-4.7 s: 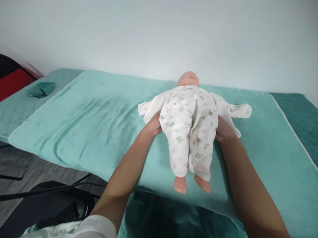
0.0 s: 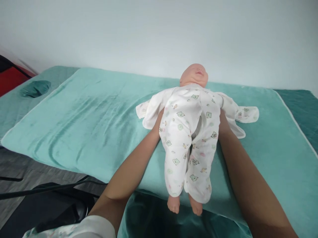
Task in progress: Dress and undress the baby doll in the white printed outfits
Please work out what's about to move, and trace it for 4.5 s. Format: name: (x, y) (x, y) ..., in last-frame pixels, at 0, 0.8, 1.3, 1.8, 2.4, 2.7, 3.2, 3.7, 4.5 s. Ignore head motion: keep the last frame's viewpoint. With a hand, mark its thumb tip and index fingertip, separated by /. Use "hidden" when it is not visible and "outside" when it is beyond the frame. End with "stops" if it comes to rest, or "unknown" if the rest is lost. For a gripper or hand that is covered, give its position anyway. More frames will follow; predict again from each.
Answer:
white printed baby pants: (190, 141) (191, 134) (189, 134) (189, 134) (188, 145) (186, 151) (188, 164) (188, 153) (187, 155)
left hand: (167, 108)/(176, 107) (155, 134)/(159, 129) (174, 133)/(180, 124) (173, 129)/(173, 129) (166, 171)/(170, 165) (165, 177)/(168, 179) (168, 198)/(171, 199) (180, 191)/(188, 187) (157, 151)/(163, 145)
right hand: (202, 112)/(204, 111) (205, 129)/(205, 123) (202, 138)/(200, 134) (201, 145)/(196, 138) (185, 184)/(181, 176) (181, 180)/(180, 179) (175, 190)/(173, 190) (200, 183)/(200, 175) (215, 163)/(209, 157)

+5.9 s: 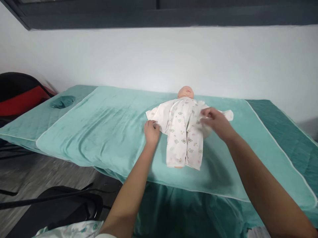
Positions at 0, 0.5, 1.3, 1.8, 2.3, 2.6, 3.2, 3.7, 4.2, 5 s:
white printed baby shirt: (185, 105) (184, 107) (185, 114) (185, 115) (185, 115) (185, 116) (186, 114) (186, 113) stops
left hand: (156, 125)/(157, 122) (160, 116)/(161, 118) (182, 98)/(185, 96) (184, 98)/(184, 98) (186, 96)/(186, 97) (184, 99)/(185, 97) (183, 99)/(185, 100) (185, 103)/(184, 105) (186, 101)/(186, 104) (185, 105)/(187, 104)
right hand: (203, 120)/(206, 118) (194, 101)/(197, 104) (188, 96)/(188, 99) (187, 97)/(185, 99) (185, 99)/(186, 100) (186, 101)/(186, 101) (187, 100)/(189, 102) (190, 105)/(191, 108) (188, 102)/(187, 105) (185, 111)/(186, 105)

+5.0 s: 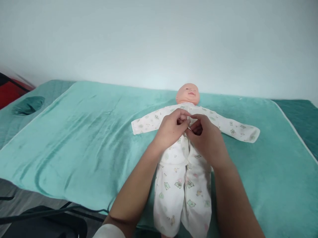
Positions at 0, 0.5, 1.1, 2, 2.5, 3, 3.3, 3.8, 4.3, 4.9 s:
left hand: (189, 121)/(191, 119) (188, 142)/(184, 142) (194, 139)/(191, 139) (194, 140)/(189, 142) (197, 141)/(188, 135) (198, 141)/(189, 134) (197, 142)/(189, 135) (188, 141)/(184, 144) (188, 134)/(184, 142) (187, 117)/(194, 107)
right hand: (187, 130)/(190, 119) (196, 144)/(201, 150) (199, 140)/(200, 144) (197, 141)/(193, 138) (196, 141)/(193, 138) (192, 145)/(190, 141) (190, 146)/(189, 141) (193, 143)/(192, 137) (194, 135)/(194, 137) (195, 127)/(194, 115)

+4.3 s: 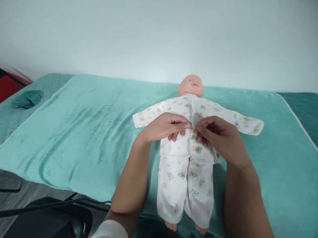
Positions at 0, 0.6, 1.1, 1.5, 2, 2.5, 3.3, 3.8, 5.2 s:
white printed baby shirt: (191, 125) (190, 125) (190, 126) (191, 125) (195, 135) (195, 135) (195, 135) (194, 129) (190, 118)
white printed baby pants: (185, 188) (185, 188) (185, 188) (185, 188) (185, 188) (190, 191) (189, 176) stops
left hand: (192, 125)/(187, 133) (190, 108)/(197, 98) (188, 108)/(193, 101) (146, 123)/(145, 111) (141, 154)/(146, 145) (172, 221)/(171, 213) (156, 172)/(157, 162) (176, 131)/(176, 123) (135, 122)/(135, 111)
right hand: (198, 126)/(198, 128) (198, 118)/(198, 106) (196, 112)/(193, 101) (223, 125)/(227, 114) (228, 191)/(231, 175) outside/(215, 235) (224, 196)/(223, 184) (215, 134)/(212, 123) (252, 131)/(256, 124)

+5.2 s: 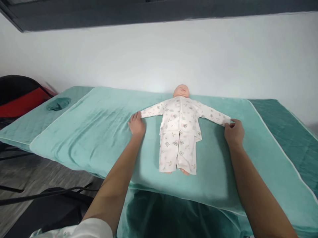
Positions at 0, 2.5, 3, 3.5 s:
white outfit with teal print: (55, 232) hidden hidden outside
right hand: (226, 124)/(230, 120) (226, 135)/(227, 130) stops

